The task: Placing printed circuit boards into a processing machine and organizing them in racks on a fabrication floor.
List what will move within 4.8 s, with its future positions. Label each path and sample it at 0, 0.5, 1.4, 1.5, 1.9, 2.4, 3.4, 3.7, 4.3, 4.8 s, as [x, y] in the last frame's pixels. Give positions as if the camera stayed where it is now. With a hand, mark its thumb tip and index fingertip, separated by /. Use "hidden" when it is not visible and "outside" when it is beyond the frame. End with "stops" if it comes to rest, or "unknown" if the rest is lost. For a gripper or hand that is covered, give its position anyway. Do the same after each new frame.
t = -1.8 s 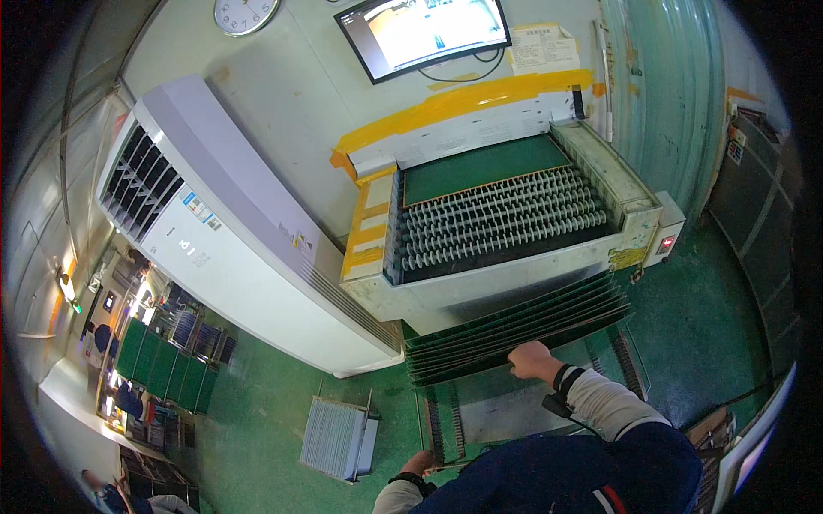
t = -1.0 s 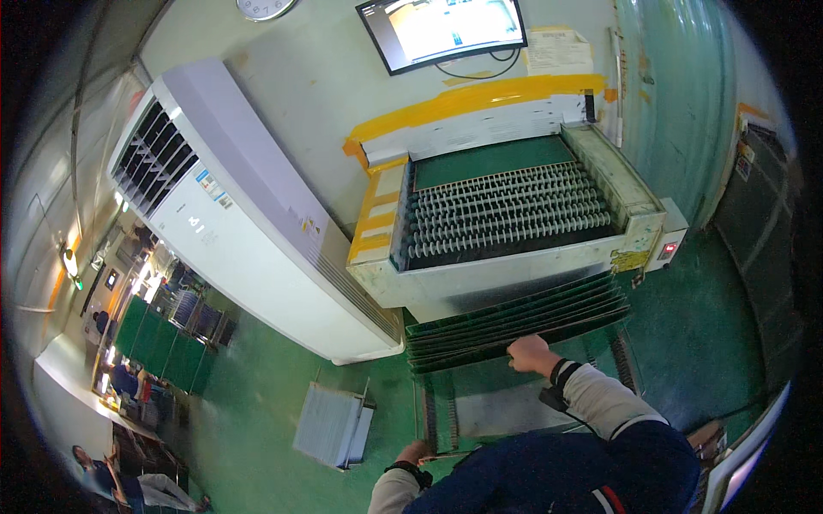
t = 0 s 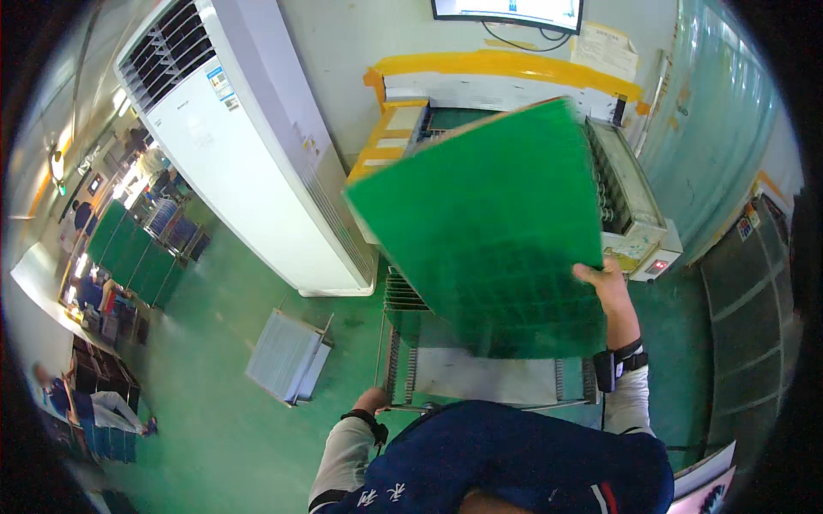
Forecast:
green circuit board panel: [495, 231] [497, 193] [507, 179] [503, 174] [517, 175] [515, 172] [484, 170] stops
right hand: [576, 265]/[575, 260] [550, 250]/[548, 248] [525, 229]/[518, 240] [519, 226]/[511, 237] [526, 227]/[521, 235] [526, 223]/[519, 232] [498, 311]/[500, 306] [495, 319]/[496, 312] [497, 326]/[504, 321] [499, 325]/[503, 313]

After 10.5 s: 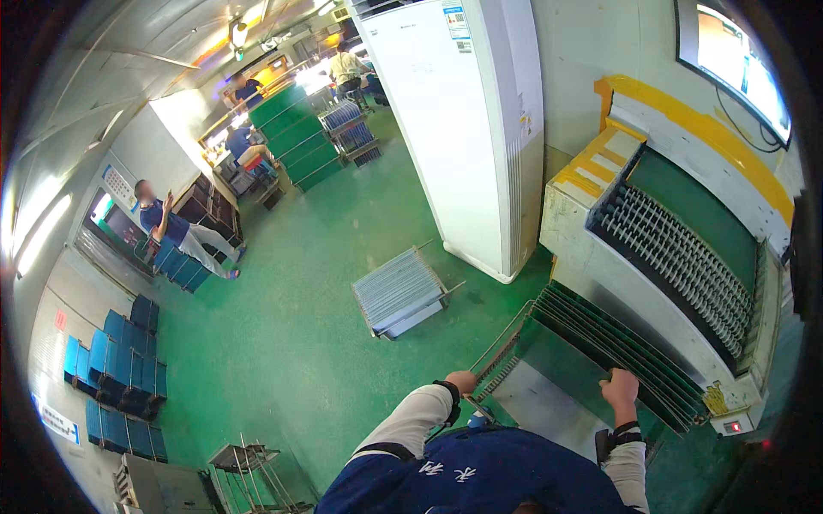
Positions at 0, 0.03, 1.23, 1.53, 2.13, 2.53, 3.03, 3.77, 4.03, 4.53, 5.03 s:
green circuit board panel: [593, 368] [593, 368] [593, 368] [593, 368] [586, 374] [592, 380] [698, 303] [693, 286] [692, 274] [692, 272] [697, 264]
right hand: [603, 385]/[613, 379] [603, 385]/[613, 379] [603, 386]/[613, 379] [604, 384]/[614, 379] [598, 393]/[607, 387] [628, 391]/[641, 385] [721, 383]/[724, 373] [687, 336]/[685, 333] [684, 323]/[684, 320] [676, 316]/[664, 324] [678, 307]/[666, 312]

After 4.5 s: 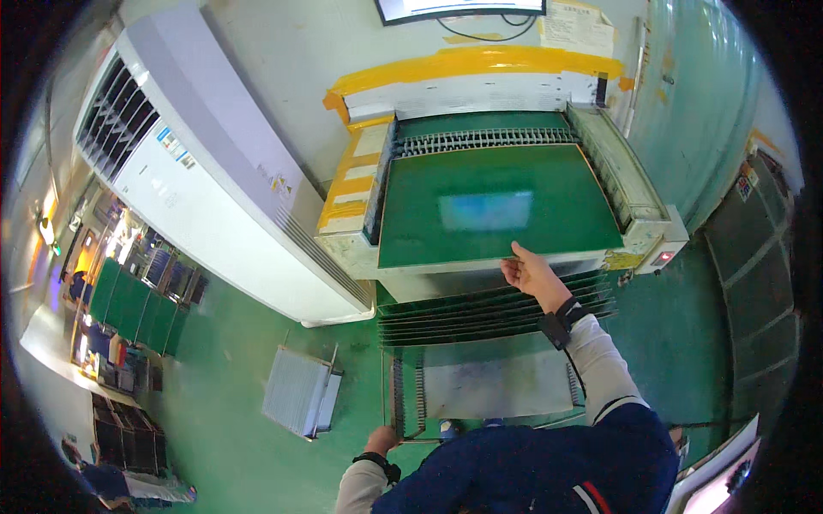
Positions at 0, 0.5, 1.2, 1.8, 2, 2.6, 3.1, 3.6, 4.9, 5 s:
green circuit board panel: [496, 203] [495, 192] [491, 180] [490, 175] [493, 173] [491, 170] [452, 176] stops
green circuit board panel: [492, 350] [492, 350] [492, 350] [492, 350] [492, 350] [492, 350] [492, 350] [492, 350] [471, 342] [472, 342]
right hand: [516, 244]/[510, 258] [511, 235]/[504, 249] [494, 228]/[499, 205] [495, 222]/[500, 200] [496, 219]/[501, 198] [496, 214]/[500, 193] [488, 260]/[488, 246] [499, 343]/[499, 331] [502, 343]/[506, 326] [502, 343]/[506, 326]

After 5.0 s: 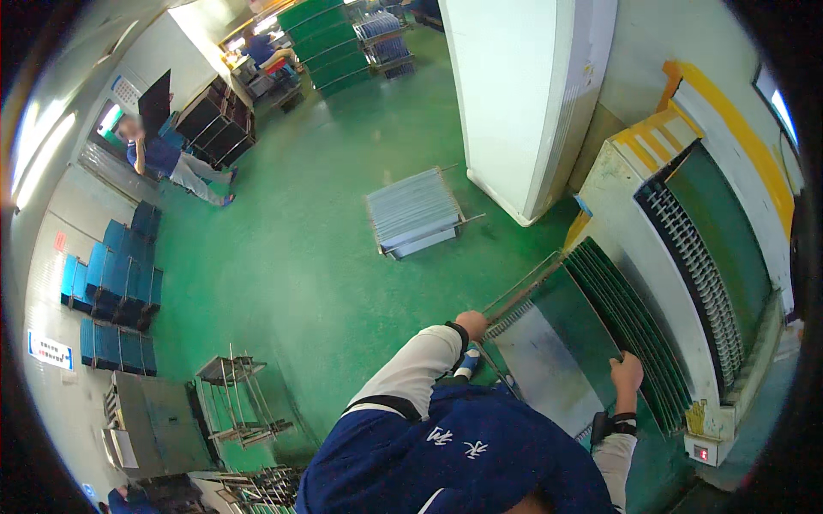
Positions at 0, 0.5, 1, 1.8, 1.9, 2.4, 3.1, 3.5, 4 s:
green circuit board panel: [598, 337] [599, 339] [598, 338] [603, 336] [603, 337] [611, 339] [677, 295] [715, 290] [709, 306]
left hand: [478, 334]/[478, 331] [474, 337]/[475, 332] [476, 335]/[478, 330] [477, 334]/[478, 330] [477, 333]/[478, 330] [477, 333]/[476, 329] [466, 329]/[465, 323] stops
right hand: [612, 363]/[624, 356] [615, 359]/[627, 353] [616, 360]/[628, 350] [616, 358]/[627, 351] [617, 360]/[628, 351] [613, 358]/[622, 359] [702, 380]/[703, 373] [708, 389]/[714, 373] [685, 359]/[683, 362]

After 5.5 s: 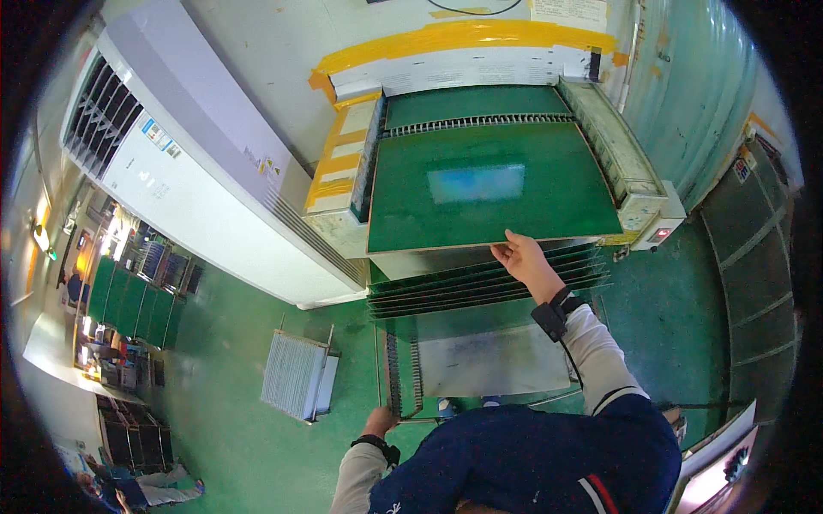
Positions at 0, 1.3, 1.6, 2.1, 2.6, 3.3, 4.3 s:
green circuit board panel: [487, 184] [483, 176] [473, 171] stops
right hand: [509, 230]/[508, 235] [505, 223]/[502, 227] [496, 231]/[488, 239] [495, 301]/[495, 297] [502, 310]/[504, 304] [510, 312]/[512, 301] [518, 309]/[517, 294]

